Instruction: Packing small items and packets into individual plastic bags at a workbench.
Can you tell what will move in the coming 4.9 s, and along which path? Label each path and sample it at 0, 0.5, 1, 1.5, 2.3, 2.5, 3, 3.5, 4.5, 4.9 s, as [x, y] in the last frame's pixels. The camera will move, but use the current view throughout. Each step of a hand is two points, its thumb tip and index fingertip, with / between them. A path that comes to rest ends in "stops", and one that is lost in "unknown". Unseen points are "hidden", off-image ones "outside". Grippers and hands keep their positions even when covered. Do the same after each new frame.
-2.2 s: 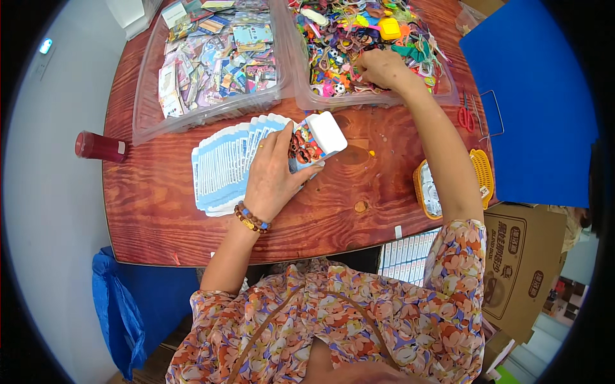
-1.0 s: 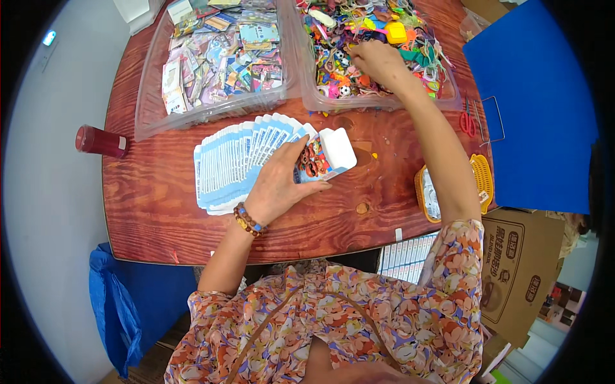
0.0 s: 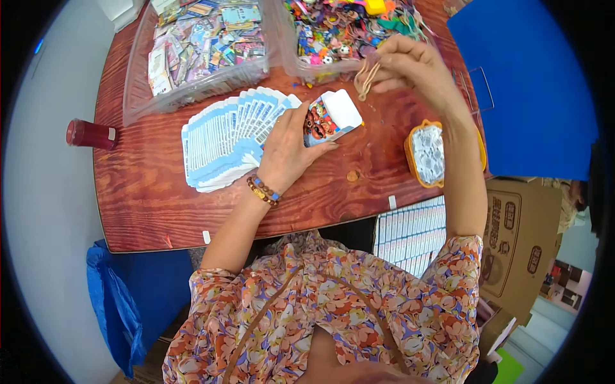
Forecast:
blue cartoon-printed box: [327, 120] [361, 140] [375, 149] [373, 160] [373, 158] [373, 155] [396, 167] [393, 167] [387, 167] [386, 165]
tan rubber band toy: [365, 78] [355, 140] [378, 153] [387, 159] [380, 151] [387, 153] [404, 158] [402, 157] [396, 159] hidden
small white sachet: hidden hidden hidden hidden hidden [423, 153] [425, 162] [409, 166] [407, 161] hidden
left hand: [330, 147]/[307, 103] [350, 161]/[347, 109] [365, 175]/[378, 130] [364, 181]/[370, 134] [378, 180]/[360, 141] [377, 180]/[360, 138] [383, 189]/[385, 146] [384, 188]/[381, 146] [380, 189]/[376, 146] [385, 187]/[382, 147]
right hand: [380, 53]/[373, 59] [442, 125]/[433, 116] [381, 170]/[384, 161] [396, 155]/[396, 148] [422, 161]/[424, 154] [428, 160]/[427, 155] [432, 161]/[428, 160] [438, 156]/[433, 154] [415, 159]/[421, 167] [401, 170]/[404, 177]

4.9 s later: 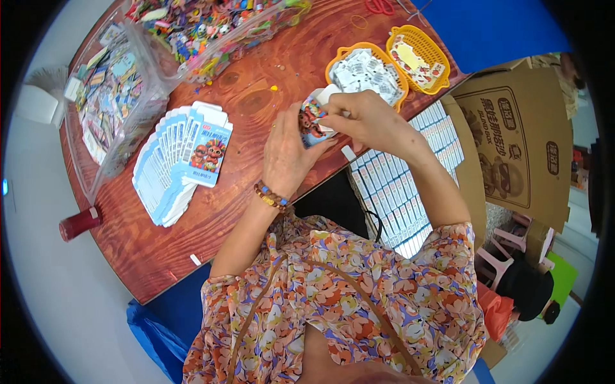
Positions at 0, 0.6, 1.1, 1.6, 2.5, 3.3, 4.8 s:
blue cartoon-printed box: [315, 119] [303, 125] [299, 122] [274, 126] [264, 157] [268, 182] [287, 186]
pale yellow sticker: [406, 54] [403, 54] [387, 61] hidden hidden hidden hidden
left hand: [328, 142]/[299, 103] [315, 146]/[285, 108] [310, 146]/[275, 111] [293, 148]/[251, 116] [252, 164]/[239, 139] [262, 182]/[247, 161] [278, 179]/[269, 154]
right hand: [327, 118]/[337, 124] [406, 60]/[413, 60] [396, 64]/[394, 64] [298, 110]/[294, 100] [279, 142]/[268, 135] [276, 156]/[263, 147] [306, 168]/[294, 159]

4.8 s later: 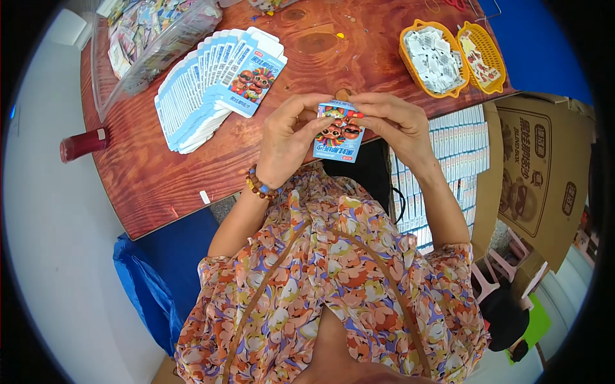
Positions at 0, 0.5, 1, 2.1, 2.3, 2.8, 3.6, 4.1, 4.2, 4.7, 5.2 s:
blue cartoon-printed box: [339, 132] [407, 169] hidden hidden hidden hidden hidden hidden hidden hidden hidden
blue cartoon-printed box: [252, 82] [252, 82] [252, 82] [252, 84] [272, 95] [284, 89] [293, 129] [317, 133] [319, 135] [331, 136] [328, 144]
left hand: [331, 123]/[329, 95] [372, 161]/[383, 139] [259, 106]/[255, 81] [248, 82]/[227, 64] [278, 111]/[243, 71] [296, 105]/[256, 73] [285, 125]/[277, 91] [313, 132]/[300, 92] [313, 135]/[300, 94] [324, 135]/[311, 85] [312, 131]/[311, 95]
right hand: [365, 121]/[355, 107] [427, 167]/[420, 159] [460, 179]/[461, 180] [322, 62]/[311, 43] [278, 67]/[272, 67] [309, 85]/[312, 59] [313, 95]/[308, 81] [335, 92]/[324, 92] [337, 97]/[324, 94] [352, 116]/[338, 99] [340, 118]/[332, 107]

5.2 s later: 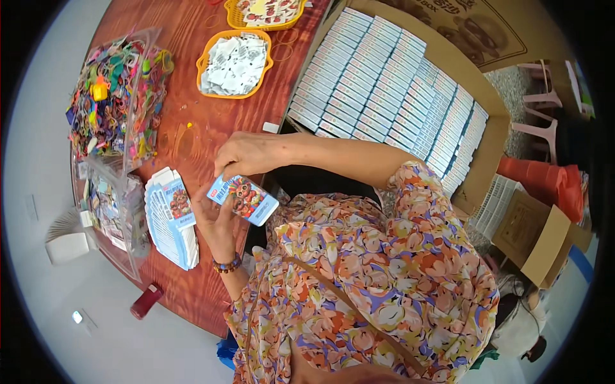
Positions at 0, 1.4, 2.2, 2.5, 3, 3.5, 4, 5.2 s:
blue cartoon-printed box: [244, 197] [199, 200] [177, 239] [168, 235] [163, 221] [167, 213] [166, 203] [161, 182]
dark picture card: hidden hidden hidden [123, 192] [134, 220] [151, 204] [160, 200] [155, 176]
left hand: [230, 199]/[207, 181] [211, 204]/[164, 212] [189, 232]/[166, 242] [180, 233]/[163, 242] [176, 216]/[150, 227] [184, 212]/[148, 220] [185, 206]/[153, 213] [180, 186]/[147, 193]
right hand: [227, 179]/[220, 176] [197, 192]/[197, 197] [130, 184]/[121, 180] [112, 189]/[110, 183] [118, 208]/[117, 206] [135, 196]/[135, 191] [125, 170]/[123, 165] [140, 133]/[139, 131]

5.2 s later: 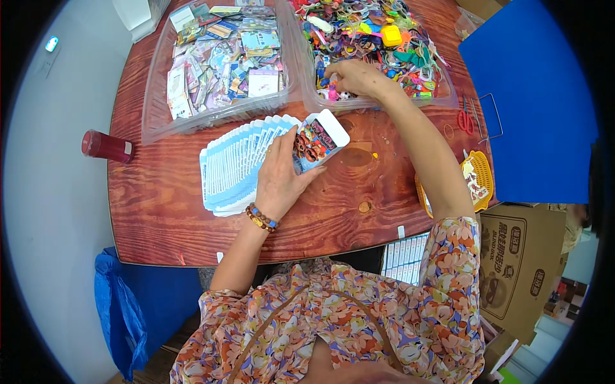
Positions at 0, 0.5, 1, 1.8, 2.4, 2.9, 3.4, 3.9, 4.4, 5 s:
blue cartoon-printed box: [316, 144] [321, 139] [333, 154] [329, 152] [345, 167] [380, 197] [383, 203] [386, 202] [398, 199] [402, 195]
dark picture card: [320, 134] [325, 128] [337, 146] [331, 143] [352, 161] [386, 192] [390, 199] [392, 199] [405, 195] [409, 192]
small orange toy: [332, 82] [334, 106] hidden hidden hidden hidden hidden hidden hidden hidden
miniature soccer ball toy: hidden hidden [364, 83] [360, 83] [344, 154] [380, 187] [384, 193] [387, 192] hidden hidden
small white sachet: hidden hidden hidden hidden hidden hidden hidden [430, 186] [443, 181] [448, 177]
left hand: [319, 169]/[294, 126] [323, 165]/[299, 122] [332, 180]/[311, 137] [329, 180]/[308, 137] [350, 196]/[333, 150] [376, 224]/[370, 178] [376, 227]/[374, 183] [379, 226]/[378, 180] [388, 222]/[388, 175] [390, 217]/[394, 173]
right hand: [335, 84]/[333, 78] [340, 109]/[340, 106] [364, 75]/[364, 72] [367, 80]/[367, 73] [421, 151]/[421, 139] [437, 187]/[437, 186] [427, 185]/[428, 184] [429, 188]/[429, 187] [446, 181]/[443, 180] [451, 175]/[448, 174]

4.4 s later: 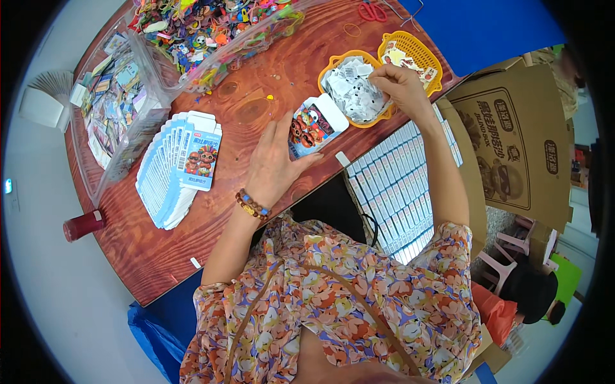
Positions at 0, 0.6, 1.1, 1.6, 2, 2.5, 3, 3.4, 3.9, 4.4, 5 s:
blue cartoon-printed box: [314, 128] [316, 121] [325, 118] [324, 116] [319, 116] [296, 122] [296, 123] [297, 126] [301, 124] [269, 126] [257, 149]
dark picture card: [321, 120] [322, 114] [327, 105] [329, 104] [325, 106] [299, 113] [301, 115] [302, 117] [305, 115] [270, 117] [253, 131]
small white sachet: [368, 83] [368, 75] [335, 102] hidden hidden hidden hidden hidden hidden hidden hidden
small red and white sticker: hidden hidden hidden hidden hidden hidden [404, 79] [381, 87] [352, 97] hidden hidden
left hand: [319, 157]/[289, 110] [317, 151]/[290, 105] [323, 143]/[305, 99] [331, 145]/[304, 104] [328, 144]/[299, 102] [307, 147]/[273, 109] [304, 152]/[272, 111] [304, 153]/[271, 112] [305, 151]/[272, 112] [285, 150]/[245, 118] [245, 155]/[222, 128]
right hand: [371, 81]/[369, 81] [370, 71]/[367, 72] [342, 104]/[338, 104] [379, 69]/[364, 59] [404, 74]/[407, 66] [410, 57]/[409, 59] [404, 76]/[406, 78] [389, 84]/[391, 76] [360, 95]/[364, 92] [289, 112]/[287, 107] [271, 135]/[257, 121]

